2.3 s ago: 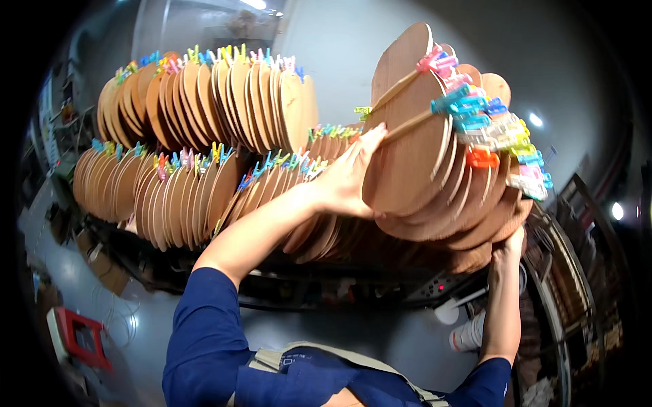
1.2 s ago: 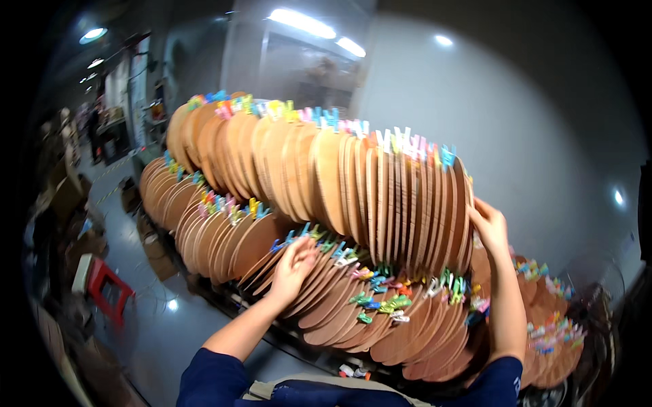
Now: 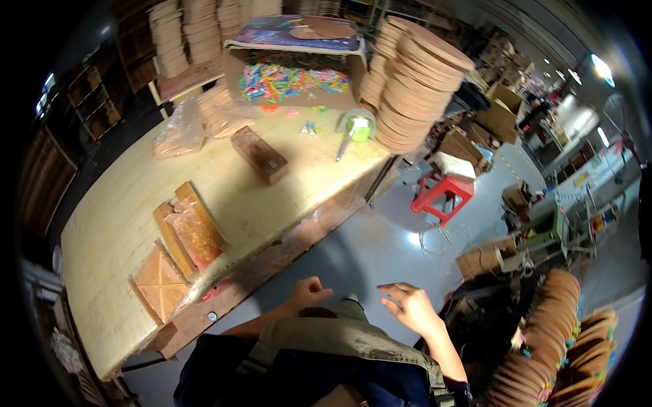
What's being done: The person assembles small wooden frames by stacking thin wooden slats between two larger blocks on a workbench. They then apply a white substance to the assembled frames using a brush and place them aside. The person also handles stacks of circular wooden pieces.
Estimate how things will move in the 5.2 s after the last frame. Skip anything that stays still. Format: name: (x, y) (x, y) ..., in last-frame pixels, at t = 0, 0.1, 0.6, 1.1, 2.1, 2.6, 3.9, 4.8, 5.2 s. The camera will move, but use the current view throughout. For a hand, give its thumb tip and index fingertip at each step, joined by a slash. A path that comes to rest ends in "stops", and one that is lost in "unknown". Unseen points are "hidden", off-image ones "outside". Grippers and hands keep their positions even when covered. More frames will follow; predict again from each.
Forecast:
dark brown wooden block: (260, 155) (260, 155) (253, 139) (268, 143) (264, 149) (272, 156) stops
bundle of short wooden slats: hidden hidden hidden hidden hidden hidden (244, 114) (273, 154) (253, 162)
left hand: (330, 290)/(320, 294) (315, 270)/(309, 278) (280, 169)/(254, 150) (295, 188)/(275, 170) (286, 190)/(273, 181) (285, 187)/(274, 177) (282, 181)/(274, 175) (284, 145)/(261, 140) (298, 190)/(296, 178)
right hand: (385, 300)/(384, 288) (367, 275)/(364, 263) (341, 179)/(332, 174) (239, 140)/(229, 137) (231, 136)/(220, 119) (231, 134)/(227, 125) (246, 125)/(243, 116) (274, 165)/(268, 159) (267, 153)/(261, 145)

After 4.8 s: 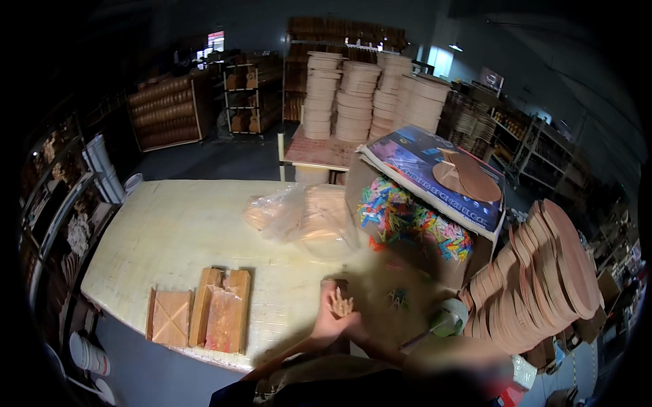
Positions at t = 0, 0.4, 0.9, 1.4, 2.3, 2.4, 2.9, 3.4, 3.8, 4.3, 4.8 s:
bundle of short wooden slats: (340, 304) (321, 290) (327, 292) (332, 292) (333, 296) (333, 296) (333, 297) (333, 297) (333, 300) stops
left hand: (353, 308)/(335, 286) (342, 349)/(347, 338) (343, 352)/(341, 346) (346, 351)/(349, 345) (333, 324)/(335, 321) (333, 322)/(334, 320) (329, 323)/(334, 318) (330, 323)/(333, 318) (329, 321)/(333, 314) stops
right hand: (334, 315)/(334, 302) (340, 292)/(339, 279) (349, 303)/(355, 279) (362, 302)/(360, 306) (369, 305)/(364, 305) (367, 307)/(363, 307) (363, 312)/(359, 314) (358, 307)/(355, 309) (362, 302)/(360, 307) (360, 304)/(358, 309) (358, 299)/(358, 306)

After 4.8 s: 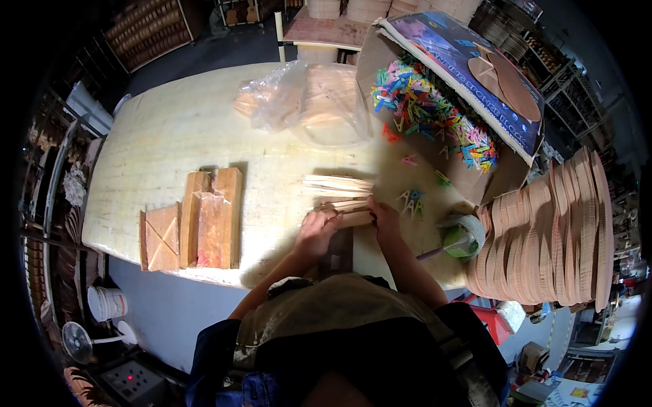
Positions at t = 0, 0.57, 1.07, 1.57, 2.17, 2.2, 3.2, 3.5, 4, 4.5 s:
bundle of short wooden slats: (339, 201) (341, 205) (342, 209) (343, 213) (345, 217) (346, 218) (345, 217) (346, 217) (341, 232) (337, 234)
left hand: (333, 229)/(341, 216) (334, 227)/(341, 214) (333, 227)/(341, 211) (333, 229)/(342, 211) (333, 226)/(341, 212) (333, 226)/(341, 211) (331, 226)/(340, 211) (332, 226)/(340, 212) (334, 245)/(341, 224) (290, 212)/(301, 198)
right hand: (369, 199)/(368, 208) (371, 199)/(369, 207) (371, 195)/(368, 200) (370, 197)/(368, 201) (374, 217)/(369, 212) (375, 219)/(368, 212) (375, 218)/(367, 213) (374, 214)/(367, 210) (354, 246)/(355, 219) (379, 214)/(375, 200)

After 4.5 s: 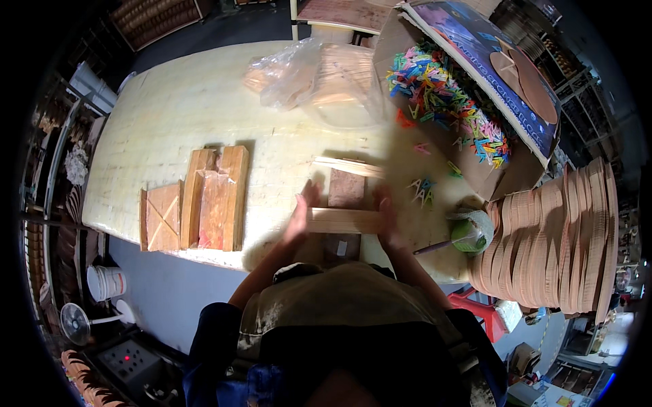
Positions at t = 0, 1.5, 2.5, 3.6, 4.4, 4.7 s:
bundle of short wooden slats: hidden hidden (342, 107) (346, 178) stops
left hand: (296, 196)/(308, 181) (331, 189)/(335, 185) (335, 208)/(343, 185) (327, 201)/(340, 190) (330, 197)/(340, 189) (333, 192)/(339, 182)
right hand: (388, 202)/(384, 187) (382, 175)/(377, 178) (348, 109)/(345, 100) (384, 196)/(381, 198) (371, 190)/(366, 188) (374, 191)/(374, 192)

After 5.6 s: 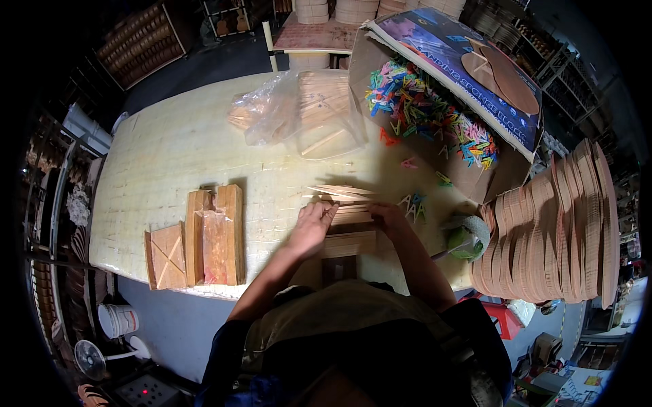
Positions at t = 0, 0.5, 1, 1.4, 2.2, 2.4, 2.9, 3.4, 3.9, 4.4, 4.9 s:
left hand: (323, 225)/(337, 206) (325, 226)/(339, 209) (330, 221)/(338, 206) (324, 225)/(337, 206) (319, 225)/(337, 206) (320, 224)/(338, 206) (322, 224)/(336, 206) (326, 223)/(337, 203) (277, 184)/(287, 176) (252, 220)/(255, 205) (226, 295)/(219, 288)
right hand: (369, 207)/(367, 207) (371, 198)/(369, 204) (376, 201)/(370, 204) (377, 196)/(372, 197) (375, 220)/(366, 207) (374, 218)/(368, 208) (376, 212)/(369, 205) (370, 208)/(374, 192) (372, 196)/(381, 178) (412, 195)/(409, 182) (347, 224)/(339, 207)

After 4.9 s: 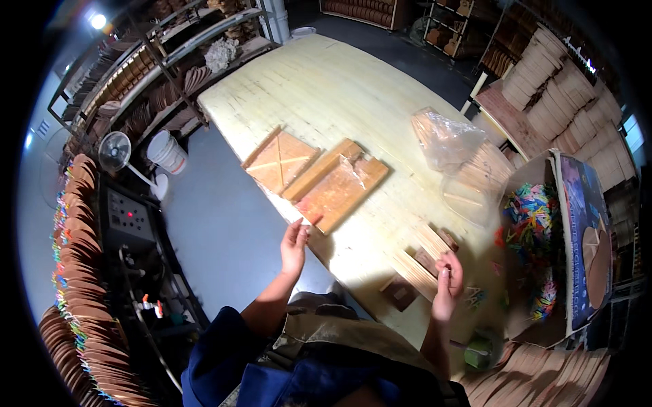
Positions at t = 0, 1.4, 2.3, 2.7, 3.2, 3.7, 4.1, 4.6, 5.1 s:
clear plastic bag of long slats: (446, 140) (427, 128) (424, 151) (421, 131) (419, 143) stops
bundle of long wooden slats: hidden hidden (435, 140) (419, 132) (350, 180) (353, 188) stops
left hand: (304, 229)/(302, 219) (393, 122)/(396, 125) (365, 166)/(365, 158) (311, 196)/(310, 172) (313, 203)/(313, 179) (318, 201)/(321, 182) (318, 201)/(326, 195) stops
right hand: (444, 269)/(448, 253) (393, 141)/(392, 133) (439, 151)/(440, 151) (439, 168)/(440, 160) (364, 212)/(375, 188) (354, 247)/(362, 253) (365, 231)/(358, 238) (370, 230)/(366, 232) (374, 225)/(372, 226)

